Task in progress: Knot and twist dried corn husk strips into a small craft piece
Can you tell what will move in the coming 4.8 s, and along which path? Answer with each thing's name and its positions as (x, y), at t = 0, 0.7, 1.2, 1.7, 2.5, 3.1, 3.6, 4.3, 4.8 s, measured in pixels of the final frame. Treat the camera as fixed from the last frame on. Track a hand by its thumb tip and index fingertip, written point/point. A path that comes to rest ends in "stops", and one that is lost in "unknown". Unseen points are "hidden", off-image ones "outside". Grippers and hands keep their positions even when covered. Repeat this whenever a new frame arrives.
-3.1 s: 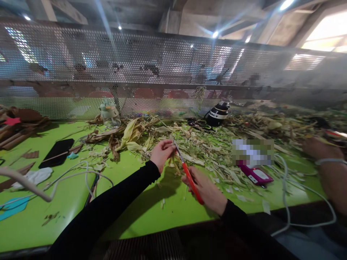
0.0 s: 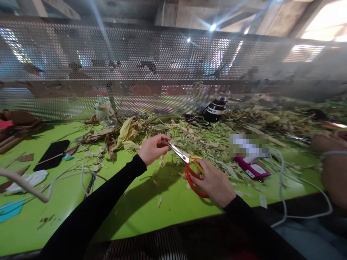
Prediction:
red and yellow handled scissors: (189, 162) (189, 171) (186, 172) (187, 178) (190, 168) (195, 174) (199, 169) (204, 163) (204, 161)
corn husk strip craft piece: (167, 149) (166, 154) (167, 158) (166, 165) (172, 155) (162, 148) (171, 156) (163, 138) (162, 142)
left hand: (172, 148)/(171, 141) (174, 147)/(174, 143) (173, 148)/(167, 148) (174, 158)/(168, 155) (176, 143)/(173, 144) (164, 132)/(164, 137) (178, 147)/(176, 148) (162, 135)/(161, 128) (154, 129)/(153, 119)
right hand: (187, 172)/(191, 160) (187, 179)/(184, 180) (189, 179)/(182, 181) (182, 183)/(184, 187) (203, 174)/(184, 175) (201, 177)/(185, 184) unknown

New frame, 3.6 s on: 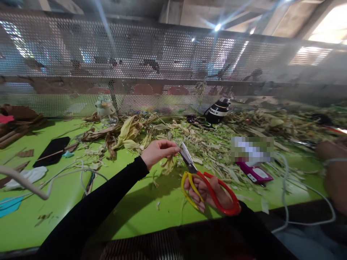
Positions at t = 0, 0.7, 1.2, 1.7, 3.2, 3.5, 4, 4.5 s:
red and yellow handled scissors: (200, 171) (205, 165) (204, 162) stops
corn husk strip craft piece: (172, 157) (165, 139) (163, 143) (157, 136) (158, 129) (162, 131) stops
left hand: (179, 148)/(177, 149) (163, 135)/(163, 128) (155, 129)/(155, 119) (158, 133)/(161, 132) (157, 130)/(154, 131) (161, 137)/(160, 135) (161, 134)/(159, 135) (162, 137)/(162, 135)

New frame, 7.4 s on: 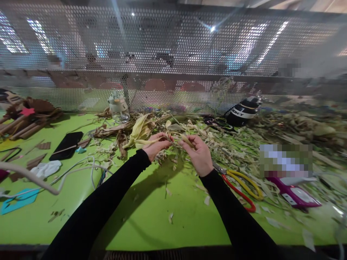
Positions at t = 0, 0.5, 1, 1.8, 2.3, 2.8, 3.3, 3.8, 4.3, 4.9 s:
left hand: (174, 143)/(170, 139) (174, 139)/(170, 137) (176, 139)/(170, 138) (175, 139)/(171, 138) (176, 145)/(175, 145) (178, 145)/(178, 148) (177, 144)/(177, 146) (177, 141)/(174, 142) (177, 142)/(173, 141) (178, 148)/(176, 142)
right hand: (180, 142)/(183, 140) (177, 144)/(177, 144) (176, 146)/(176, 147) (175, 148)/(176, 149) (187, 139)/(189, 136) (183, 141)/(183, 141) (184, 141)/(185, 141) (179, 144)/(182, 142) (175, 147)/(178, 145) (182, 140)/(180, 142)

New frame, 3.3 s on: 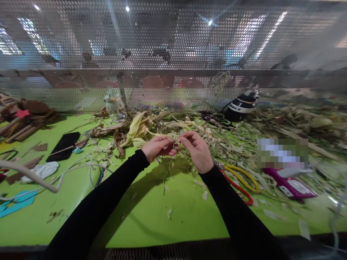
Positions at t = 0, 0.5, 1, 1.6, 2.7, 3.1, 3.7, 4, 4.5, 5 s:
left hand: (174, 140)/(174, 143) (174, 138)/(172, 139) (174, 139)/(170, 138) (175, 145)/(173, 139) (177, 141)/(175, 140) (176, 140)/(175, 139) (177, 141)/(175, 141) (177, 142)/(176, 141) (175, 142)/(174, 141) (178, 147)/(177, 148)
right hand: (180, 137)/(182, 137) (176, 140)/(179, 138) (173, 144)/(175, 142) (179, 137)/(177, 139) (176, 141)/(176, 144) (176, 142)/(177, 145) (177, 145)/(178, 147) (178, 146)/(178, 148) (177, 146)/(177, 149) (178, 140)/(179, 143)

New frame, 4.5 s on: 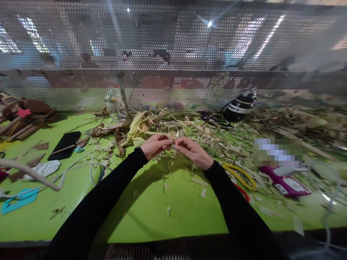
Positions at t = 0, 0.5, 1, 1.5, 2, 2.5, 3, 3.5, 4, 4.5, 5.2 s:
corn husk strip craft piece: (175, 141) (174, 140) (178, 139) (176, 139) (178, 143) (167, 140) (179, 140) (180, 142) (180, 143) (172, 144) (173, 145)
left hand: (175, 141)/(173, 140) (177, 146)/(176, 147) (178, 147)/(178, 153) (180, 145)/(175, 149) (181, 147)/(179, 153) (169, 136)/(168, 141) (181, 146)/(179, 149) (180, 150)/(178, 156) (179, 149)/(175, 149) (178, 144)/(176, 143) (175, 141)/(169, 139)
right hand: (176, 146)/(176, 148) (177, 139)/(178, 142) (177, 139)/(176, 143) (177, 140)/(175, 140) (178, 140)/(176, 140) (197, 138)/(194, 144) (181, 139)/(178, 142) (179, 142)/(179, 146) (179, 143)/(180, 145) (176, 148)/(173, 145) (173, 150)/(171, 149)

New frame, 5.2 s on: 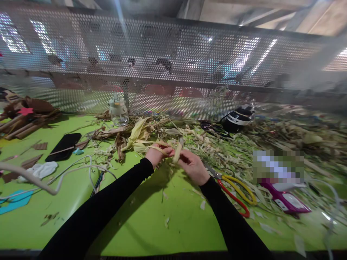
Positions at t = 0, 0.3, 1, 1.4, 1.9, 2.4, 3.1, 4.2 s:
left hand: (176, 149)/(169, 147) (173, 156)/(171, 152) (171, 152)/(173, 148) (174, 150)/(173, 147) (178, 150)/(174, 147) (174, 154)/(172, 153) (172, 155)/(174, 152) (177, 156)/(175, 153)
right hand: (173, 158)/(171, 157) (171, 160)/(169, 160) (179, 151)/(176, 152) (177, 155)/(176, 154) (178, 153)/(177, 150) (177, 153)/(178, 154) (177, 153)/(175, 157) (173, 158)/(174, 158)

